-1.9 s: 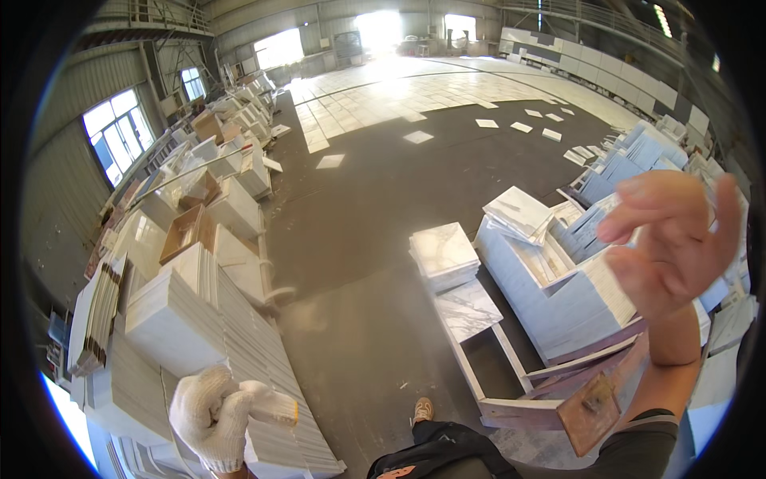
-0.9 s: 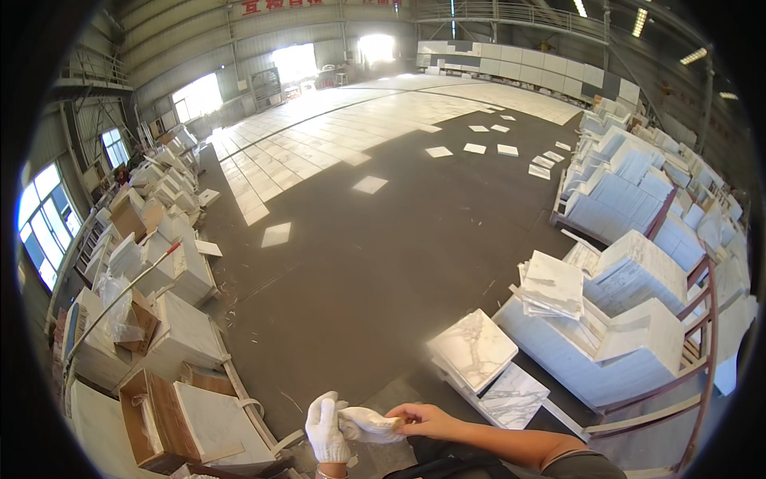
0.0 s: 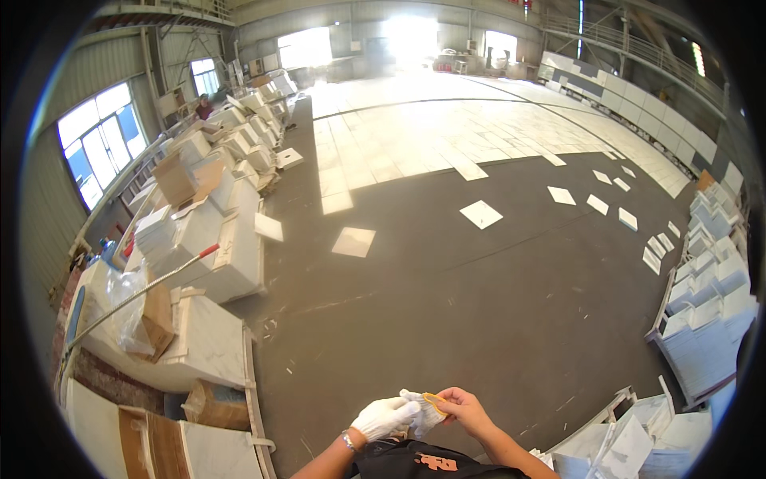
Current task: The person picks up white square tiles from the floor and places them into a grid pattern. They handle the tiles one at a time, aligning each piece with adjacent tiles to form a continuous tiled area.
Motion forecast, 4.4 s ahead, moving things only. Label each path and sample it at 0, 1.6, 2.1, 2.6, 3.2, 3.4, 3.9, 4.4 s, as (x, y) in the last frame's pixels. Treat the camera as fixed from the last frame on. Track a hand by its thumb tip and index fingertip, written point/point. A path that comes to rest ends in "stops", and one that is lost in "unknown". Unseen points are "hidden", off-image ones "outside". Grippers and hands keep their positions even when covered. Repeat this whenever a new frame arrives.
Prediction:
white work glove with yellow cuff: (425, 411) (539, 200) (524, 188) (546, 173) (556, 165) (556, 158) (557, 136) (558, 140)
left hand: (416, 406)/(414, 409) (512, 185)/(510, 193) (523, 184)/(516, 190) (539, 171)/(533, 177) (556, 166)/(552, 170) (560, 159)/(557, 162) (564, 150)/(560, 152) (564, 148)/(560, 150)
right hand: (438, 400)/(436, 398) (539, 196)/(538, 198) (523, 189)/(524, 193) (553, 179)/(552, 176) (564, 170)/(561, 169) (563, 167)/(561, 166) (559, 125)/(552, 126) (555, 139)/(551, 138)

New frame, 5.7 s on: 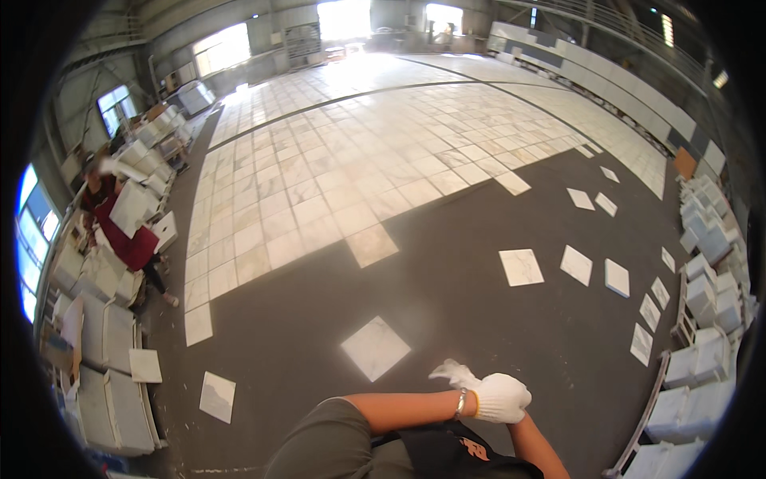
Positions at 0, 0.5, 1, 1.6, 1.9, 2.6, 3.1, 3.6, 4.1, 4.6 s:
left hand: (514, 412)/(509, 406) (490, 385)/(475, 372) (501, 391)/(489, 391) (485, 388)/(469, 377) (491, 384)/(480, 391) (500, 407)/(480, 409) (550, 411)/(537, 403) (628, 336)/(614, 349) (637, 282)/(634, 291) (672, 292)/(662, 296)
right hand: (441, 387)/(431, 377) (504, 313)/(472, 304) (474, 317)/(460, 316) (448, 385)/(450, 372) (446, 383)/(448, 367) (475, 362)/(458, 352) (509, 354)/(518, 336) (642, 300)/(628, 291) (650, 257)/(644, 258) (688, 275)/(678, 263)

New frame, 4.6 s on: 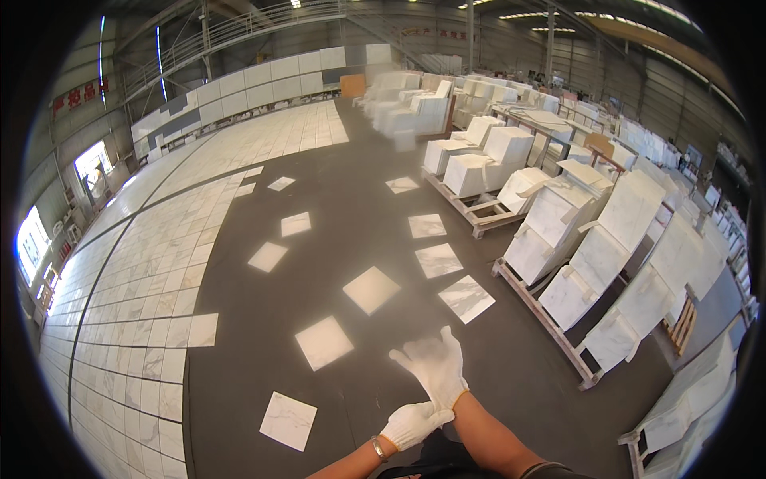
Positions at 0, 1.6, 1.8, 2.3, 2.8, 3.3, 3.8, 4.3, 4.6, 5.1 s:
left hand: (452, 413)/(440, 419) (364, 228)/(361, 234) (349, 243)/(349, 246) (326, 181)/(325, 186) (338, 153)/(337, 159) (327, 150)/(326, 153) (339, 125)/(337, 128) (344, 129)/(343, 130) (344, 121)/(343, 122) (364, 110)/(363, 113)
right hand: (454, 325)/(417, 324) (461, 241)/(464, 242) (440, 182)/(444, 185) (410, 187)/(411, 190) (392, 157)/(392, 160) (377, 143)/(378, 144) (386, 145)/(385, 146) (386, 114)/(386, 116) (383, 124)/(381, 125) (391, 116)/(390, 118)

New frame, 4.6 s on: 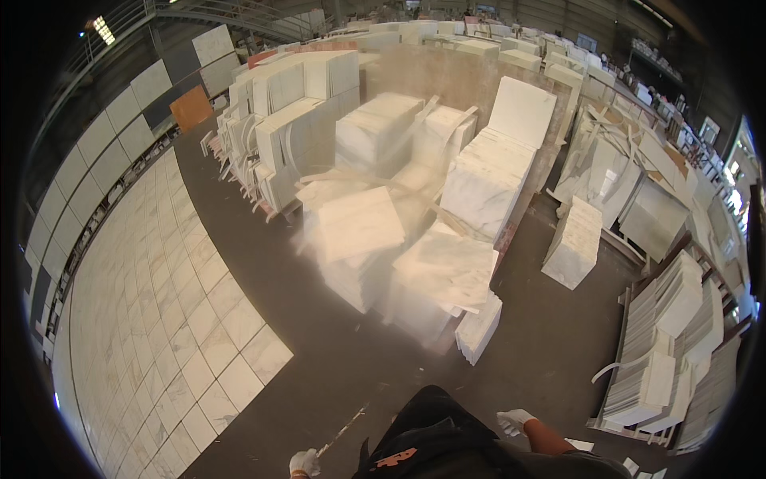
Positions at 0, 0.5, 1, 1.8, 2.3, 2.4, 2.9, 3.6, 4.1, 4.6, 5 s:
stack of white marble tiles: (361, 225) (361, 225) (358, 221) (355, 240) (355, 234) (355, 228) (352, 231) (414, 341) outside outside hidden
left hand: (315, 448)/(318, 454) (313, 324)/(313, 331) (329, 254)/(330, 266) (323, 262)/(323, 274) (322, 244)/(325, 259) (321, 244)/(324, 259) (312, 236)/(314, 250) (415, 310)/(416, 315) (493, 451)/(490, 447) outside outside
right hand: (499, 415)/(500, 426) (452, 317)/(452, 325) (410, 233)/(413, 244) (395, 261)/(398, 270) (399, 251)/(399, 259) (396, 239)/(397, 247) (388, 230)/(387, 239) (430, 381)/(434, 378) outside outside unknown

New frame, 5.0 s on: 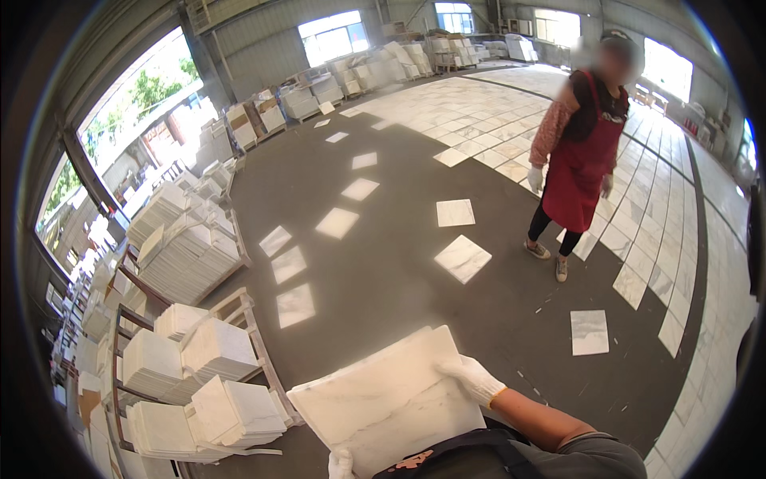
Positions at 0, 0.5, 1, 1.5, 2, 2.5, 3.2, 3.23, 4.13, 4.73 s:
stack of white marble tiles: (389, 401) (339, 277) (349, 203) (348, 169) (367, 165) (390, 199) (396, 226) stops
left hand: (347, 439)/(351, 431) (299, 310)/(307, 314) (316, 212)/(319, 222) (316, 175)/(319, 185) (339, 167)/(338, 176) (367, 200)/(365, 211) (378, 227)/(372, 236) stops
right hand: (439, 363)/(432, 362) (375, 240)/(378, 249) (369, 176)/(367, 187) (367, 148)/(368, 158) (391, 151)/(390, 160) (407, 185)/(409, 194) (410, 214)/(412, 222) (410, 214)/(412, 222) (413, 220)/(418, 226) (411, 221)/(416, 225)

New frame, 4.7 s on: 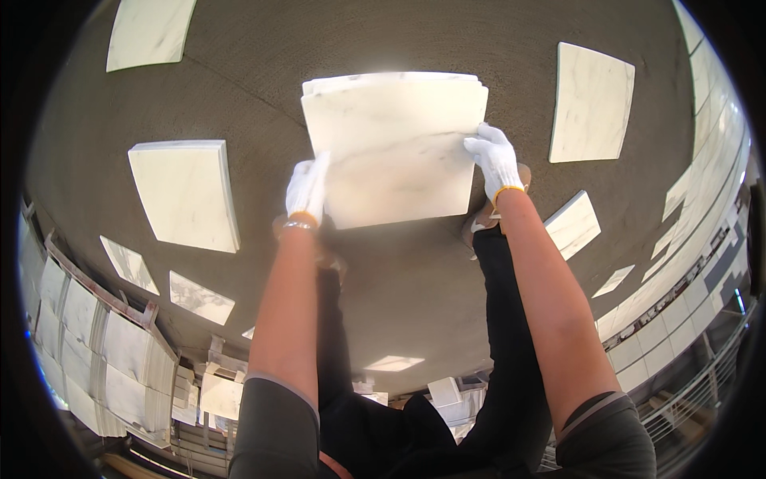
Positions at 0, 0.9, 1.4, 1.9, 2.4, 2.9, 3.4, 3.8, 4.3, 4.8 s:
white marble tile with thin grey vein: (396, 153) (207, 250) (202, 347) (238, 414) outside hidden hidden hidden hidden (739, 196)
white marble tile with dark grey vein: hidden (394, 149) (386, 182) (656, 339) (597, 378) (573, 398) (602, 404) (584, 382) (640, 343) (667, 365)
left hand: (323, 154)/(317, 169) (198, 337)/(192, 316) (174, 400)/(182, 378) (221, 378)/(252, 334) unknown
right hand: (469, 142)/(476, 128) (459, 151)/(469, 149) (419, 217)/(425, 212) (617, 404)/(614, 364) (582, 399)/(580, 388) (566, 411)/(562, 400) (590, 427)/(582, 417) (574, 410)/(561, 401) (636, 356)/(628, 354) (659, 386)/(655, 379)

